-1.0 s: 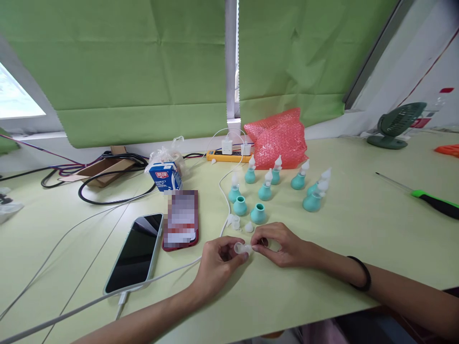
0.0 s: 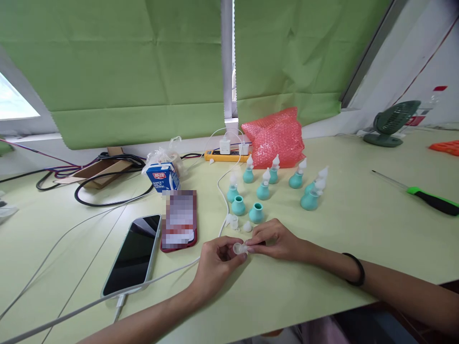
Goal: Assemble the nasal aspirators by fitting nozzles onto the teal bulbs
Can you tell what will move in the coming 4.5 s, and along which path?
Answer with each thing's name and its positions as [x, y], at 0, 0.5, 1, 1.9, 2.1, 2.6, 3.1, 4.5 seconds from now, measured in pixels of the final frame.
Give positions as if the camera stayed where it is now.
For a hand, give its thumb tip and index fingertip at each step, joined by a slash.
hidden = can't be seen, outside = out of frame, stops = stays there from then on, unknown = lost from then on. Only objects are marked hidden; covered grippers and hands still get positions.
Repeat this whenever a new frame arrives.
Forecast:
clear plastic nozzle connector: [240, 248] [240, 248] [238, 247] [261, 223] [279, 265] [291, 313] hidden [233, 232]
left hand: [248, 255]/[246, 248] [247, 254]/[245, 246] [243, 252]/[241, 244] [248, 274]/[262, 264] [250, 282]/[262, 260] [279, 324]/[308, 309] [228, 246]/[246, 231] [232, 247]/[247, 240]
right hand: [250, 251]/[245, 250] [253, 247]/[252, 249] [252, 238]/[248, 240] [265, 228]/[263, 223] [262, 234]/[264, 237] [260, 229]/[260, 233] [256, 227]/[252, 220] [287, 189]/[289, 181]

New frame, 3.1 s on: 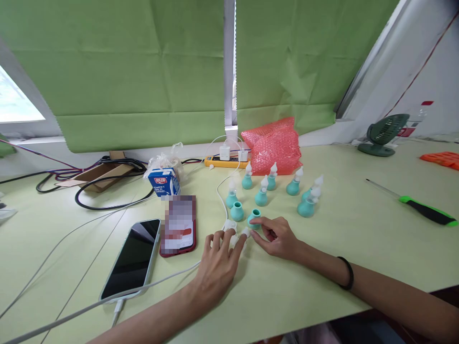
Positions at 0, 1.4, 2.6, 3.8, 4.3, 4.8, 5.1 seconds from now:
teal aspirator bulb: [306, 208] [306, 208] [297, 213] [227, 255] [230, 265] [228, 269] [229, 269]
translucent white nozzle tip: [316, 191] hidden hidden [236, 235] [238, 237] stops
clear plastic nozzle connector: [313, 198] hidden hidden hidden [234, 243] stops
left hand: [226, 251]/[245, 236] [231, 253]/[245, 246] [242, 268]/[249, 252] [231, 237]/[236, 236] [237, 244]/[239, 243] [237, 245]/[238, 249] [237, 243]/[236, 248]
right hand: [254, 233]/[250, 226] [284, 196]/[285, 189] [305, 183]/[323, 203] [241, 235]/[241, 238] [244, 246]/[242, 236] [243, 244]/[241, 242] [244, 241]/[242, 240]

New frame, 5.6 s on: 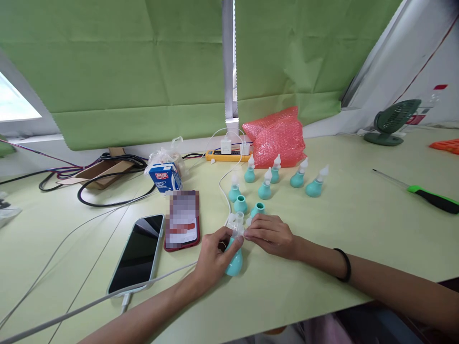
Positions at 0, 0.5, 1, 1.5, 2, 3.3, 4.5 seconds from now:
left hand: [242, 239]/[238, 245] [241, 238]/[238, 244] [240, 240]/[237, 252] [241, 243]/[235, 255] [241, 240]/[240, 244] [241, 238]/[239, 237] [241, 239]/[239, 243]

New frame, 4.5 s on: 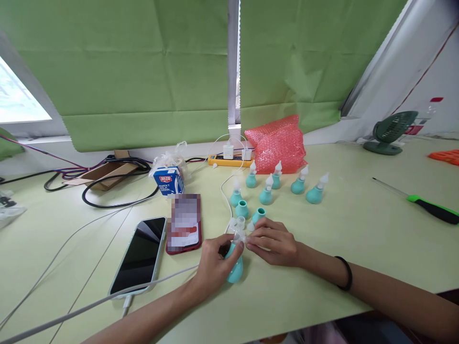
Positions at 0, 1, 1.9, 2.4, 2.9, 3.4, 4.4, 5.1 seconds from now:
teal aspirator bulb: [235, 269] [235, 270] [238, 256] [245, 269] [250, 281] [243, 248] [280, 207] [276, 213]
translucent white nozzle tip: [244, 238] [256, 230] [266, 229] [271, 229] stops
clear plastic nozzle connector: [239, 240] [239, 238] [254, 247] [258, 256] [272, 252] [257, 235] stops
left hand: [243, 243]/[241, 247] [241, 242]/[240, 248] [251, 257]/[246, 249] [261, 277]/[253, 268] [265, 293]/[267, 273] [248, 251]/[248, 238] [259, 288]/[273, 274] [258, 280]/[267, 267]
right hand: [249, 244]/[248, 242] [259, 228]/[256, 230] [251, 258]/[251, 245] [250, 254]/[270, 265] [259, 231]/[274, 249] [254, 241]/[270, 237] [278, 207]/[286, 208] [266, 194]/[270, 186]

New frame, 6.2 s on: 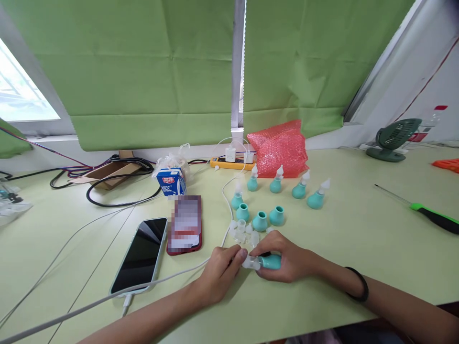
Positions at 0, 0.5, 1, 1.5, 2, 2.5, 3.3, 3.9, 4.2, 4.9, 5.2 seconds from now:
teal aspirator bulb: [271, 262] [281, 264] [277, 267] [276, 269] [274, 271] [276, 273] [274, 274] [276, 267] [275, 269] [272, 264] [277, 242]
clear plastic nozzle connector: [255, 263] [261, 266] [251, 256] [252, 253] [250, 253] [252, 255] [252, 252] [253, 251] [252, 250] [250, 247] [258, 224]
left hand: [245, 250]/[239, 273] [242, 247]/[242, 272] [237, 250]/[249, 236] [247, 255]/[254, 253] [249, 258]/[250, 265] [246, 256]/[252, 258] [249, 262]/[244, 264] [249, 256]/[255, 243] [244, 256]/[249, 255] [243, 252]/[250, 256] [243, 252]/[248, 254]
right hand: [260, 270]/[252, 263] [269, 277]/[257, 270] [257, 262]/[254, 266] [252, 259]/[260, 267] [253, 255]/[260, 267] [254, 257]/[259, 266] [256, 260]/[256, 269] [255, 252]/[257, 262] [253, 251]/[251, 260] [252, 253]/[250, 251] [260, 230]/[257, 229]

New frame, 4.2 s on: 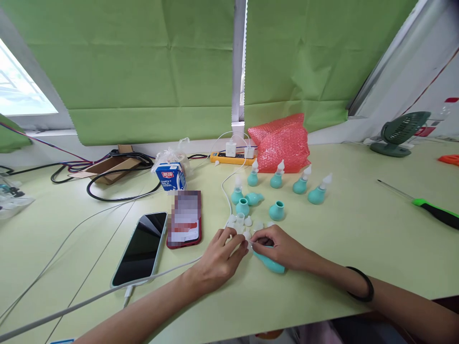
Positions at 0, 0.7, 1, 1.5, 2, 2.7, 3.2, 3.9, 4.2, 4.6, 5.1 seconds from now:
teal aspirator bulb: [273, 263] [271, 258] [275, 237] [265, 268] [265, 280] [272, 218] [261, 207] [257, 207] stops
teal aspirator with nozzle: [237, 193] [237, 193] [237, 193] [237, 193] [237, 193] [237, 193] [237, 193] [237, 193] [236, 192] [251, 177] [250, 262]
clear plastic nozzle connector: [250, 245] [249, 242] [257, 218] [250, 268] [252, 280] [240, 243] [244, 238] hidden hidden hidden hidden
left hand: [243, 250]/[248, 249] [242, 247]/[248, 251] [241, 246]/[246, 248] [247, 258]/[241, 261] [254, 260]/[237, 283] [246, 253]/[241, 237] [245, 252]/[241, 256] [247, 258]/[246, 260] [257, 266]/[245, 259] [257, 244]/[251, 246] [232, 223]/[235, 226]
right hand: [252, 245]/[250, 254] [251, 247]/[248, 245] [259, 225]/[256, 224] [252, 275]/[258, 272] [252, 286]/[256, 286] [272, 211]/[267, 209] [255, 203]/[257, 202] [247, 188]/[249, 180] [233, 188]/[239, 189] [258, 172]/[250, 172] [243, 276]/[240, 266]

